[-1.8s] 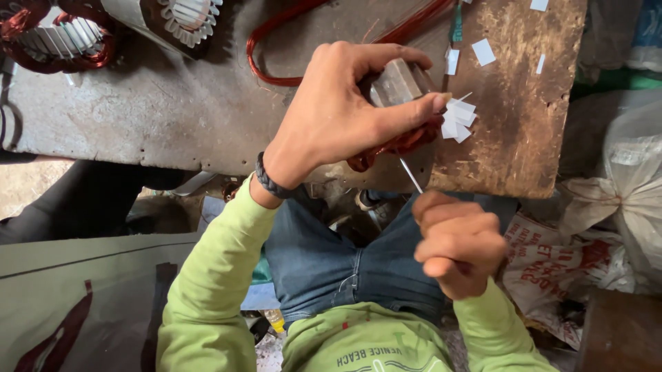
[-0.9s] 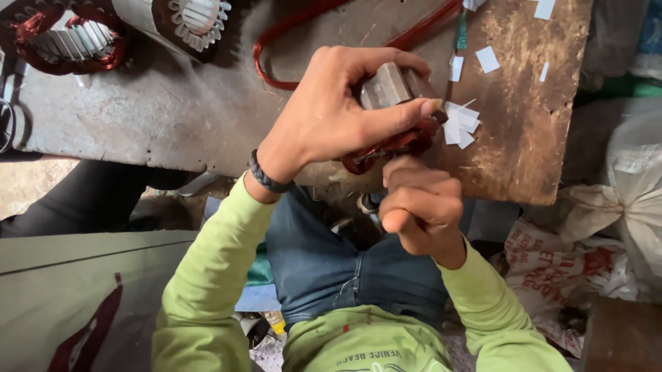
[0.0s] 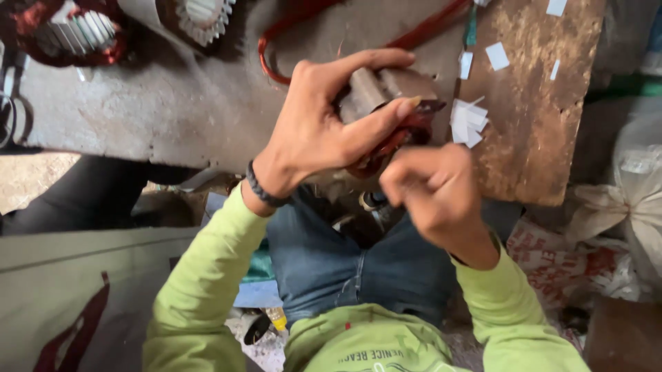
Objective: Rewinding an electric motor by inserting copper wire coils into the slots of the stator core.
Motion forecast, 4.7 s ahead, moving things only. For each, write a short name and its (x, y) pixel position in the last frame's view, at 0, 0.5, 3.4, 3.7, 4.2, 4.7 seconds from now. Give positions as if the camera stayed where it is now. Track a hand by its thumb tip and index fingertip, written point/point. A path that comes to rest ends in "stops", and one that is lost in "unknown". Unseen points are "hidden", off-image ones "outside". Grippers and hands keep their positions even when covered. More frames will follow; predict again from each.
steel stator core with copper windings: (385, 112) (359, 131) (402, 167) stops
red-handled screwdriver: (441, 209) (482, 214) (498, 85) stops
long copper wire coil: (357, 34) (357, 34) (631, 111) (583, 66) outside (546, 244)
left hand: (402, 112)/(407, 54) (365, 141)/(324, 33) outside/(635, 14) outside outside (276, 141)/(229, 43)
right hand: (394, 166)/(400, 195) (476, 319)/(475, 269) outside/(649, 151) outside (575, 219)/outside (524, 254)/(590, 243)

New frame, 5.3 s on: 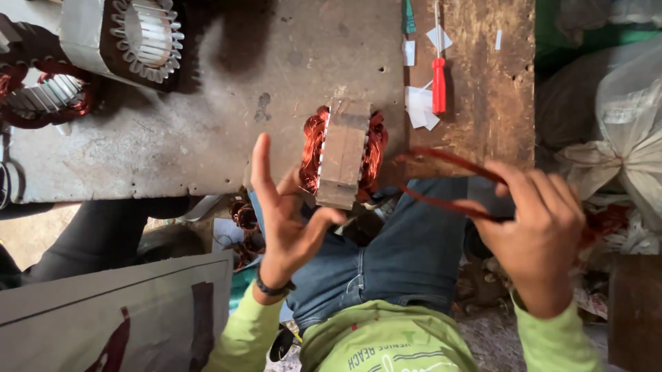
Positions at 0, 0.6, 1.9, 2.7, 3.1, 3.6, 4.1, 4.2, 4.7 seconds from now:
long copper wire coil: (486, 194) (401, 150) (394, 158) (394, 156) (402, 147) (407, 144) (395, 146) (395, 146) (391, 150)
left hand: (341, 209)/(256, 139) (283, 178)/(302, 155) (312, 167)/(319, 148) (315, 167)/(319, 149) (304, 165)/(295, 162) (315, 169)/(299, 170) (307, 166)/(308, 156) stops
right hand: (454, 198)/(493, 171) (373, 177)/(403, 130) (392, 157)/(394, 145) (390, 160)/(389, 147) (393, 157)/(394, 150) (387, 155)/(390, 148) (384, 156)/(383, 152) (389, 158)/(383, 153) (382, 161)/(382, 158)

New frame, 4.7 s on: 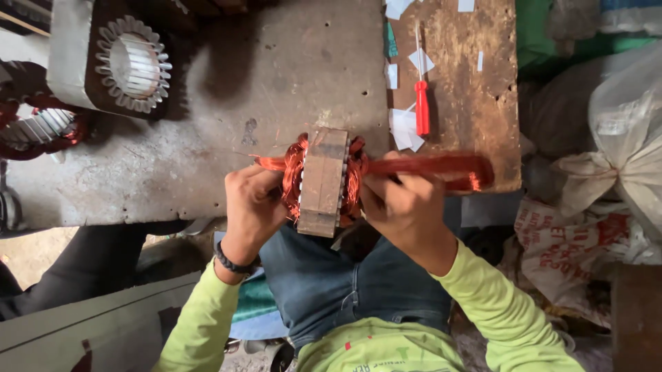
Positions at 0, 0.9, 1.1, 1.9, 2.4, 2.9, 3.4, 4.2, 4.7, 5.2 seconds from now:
steel stator core with copper windings: (324, 182) (324, 182) (326, 190) (327, 179) (327, 172) (317, 157) (316, 160) (319, 166) (320, 172) (320, 182)
red-handled screwdriver: (421, 82) (418, 56) (416, 61) stops
long copper wire coil: (376, 167) (381, 178) (379, 193) (381, 181) (378, 177) (378, 168) (378, 159) (381, 161) (376, 168) (373, 172)
left hand: (290, 186)/(290, 177) (335, 224)/(305, 183) (318, 220)/(308, 183) (326, 222)/(308, 175) (328, 228)/(303, 180) (331, 219)/(303, 174) (330, 223)/(301, 169) (324, 223)/(297, 179) (324, 229)/(298, 178) (323, 234)/(303, 166)
right hand: (366, 180)/(366, 178) (422, 85)/(418, 64) (442, 111)/(427, 98) (502, 188)/(497, 188) (507, 200)/(498, 185) (390, 205)/(384, 195) (367, 183)/(363, 167) (367, 180)/(368, 172) (363, 184)/(367, 181) (366, 183)/(370, 180)

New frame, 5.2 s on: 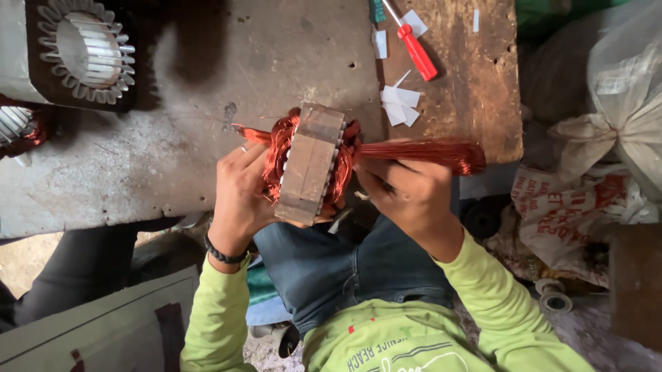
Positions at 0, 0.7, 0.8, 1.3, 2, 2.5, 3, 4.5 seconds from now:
steel stator core with copper windings: (309, 164) (306, 163) (307, 163) (311, 159) (288, 142) (283, 135) (293, 141) (295, 147)
long copper wire coil: (364, 150) (360, 139) (360, 149) (361, 151) (353, 155) (345, 169) (347, 170) (359, 180)
left hand: (316, 219)/(290, 148) (311, 205)/(292, 143) (313, 214)/(291, 140) (325, 211)/(297, 145) (292, 176)/(193, 92) (218, 125)/(221, 98) (250, 173)/(254, 161) (264, 169)/(280, 150)
right hand: (358, 162)/(362, 157) (356, 152)/(358, 142) (363, 162)/(359, 150) (360, 180)/(348, 162) (370, 141)/(362, 110) (354, 152)/(351, 147) (339, 160)/(331, 146) (340, 155)/(323, 135)

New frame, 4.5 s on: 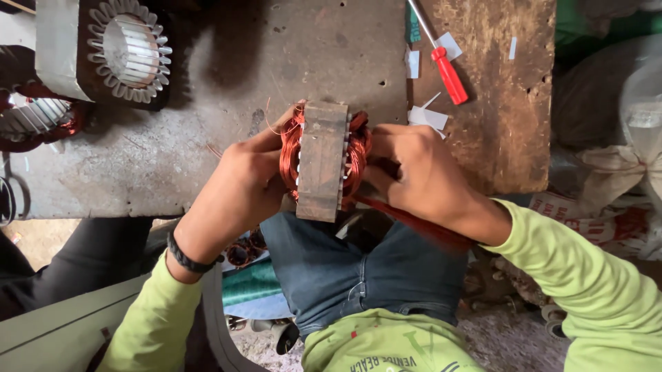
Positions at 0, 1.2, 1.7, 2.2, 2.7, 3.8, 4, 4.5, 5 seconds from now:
steel stator core with copper windings: (322, 161) (319, 162) (312, 155) (309, 153) (312, 150) (301, 172) stops
long copper wire coil: (383, 198) (380, 193) (384, 193) (375, 197) (368, 211) (368, 218) (368, 215) (357, 217) (349, 214)
small white insulation paper piece: hidden hidden hidden hidden hidden (472, 190) (469, 190) (367, 195) (329, 176)
left hand: (290, 180)/(308, 163) (285, 218)/(297, 185) (300, 206)/(305, 156) (290, 200)/(300, 154) (281, 202)/(283, 173) (319, 206)/(306, 169) (319, 212)/(307, 174) stops
right hand: (366, 172)/(351, 152) (402, 185)/(398, 157) unknown

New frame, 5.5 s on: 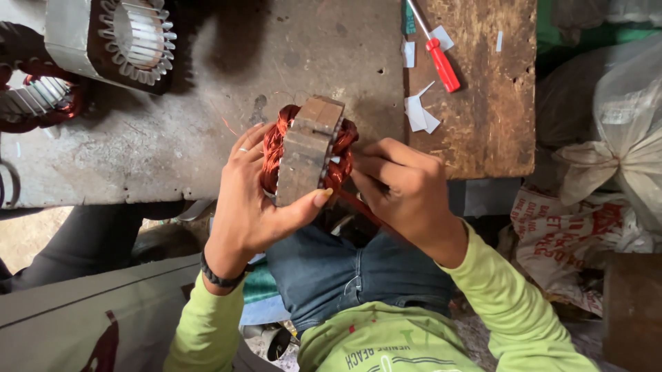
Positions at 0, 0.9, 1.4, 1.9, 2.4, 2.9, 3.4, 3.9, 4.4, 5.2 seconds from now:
steel stator core with copper windings: (309, 151) (310, 149) (310, 155) (309, 152) (317, 137) (334, 125) (336, 123) (306, 127) (293, 135) (333, 153)
long copper wire coil: (362, 198) (366, 190) (370, 196) (366, 195) (367, 191) (381, 194) (375, 200) (350, 184) (372, 191) (423, 180)
left hand: (326, 195)/(315, 151) (325, 196)/(317, 151) (323, 200)/(315, 146) (322, 195)/(307, 129) (335, 169)/(304, 136) (358, 119)/(288, 24) (369, 119)/(312, 24) (318, 120)/(256, 53) (296, 121)/(235, 67) (342, 207)/(242, 148)
right hand: (354, 168)/(353, 158) (353, 153)/(367, 136) (415, 184)/(459, 127) (616, 327)/(635, 297) (385, 174)/(382, 148) (360, 179)/(354, 160) (362, 170)/(362, 153) (416, 218)/(374, 194) (468, 221)/(470, 246) (524, 209)/(508, 227)

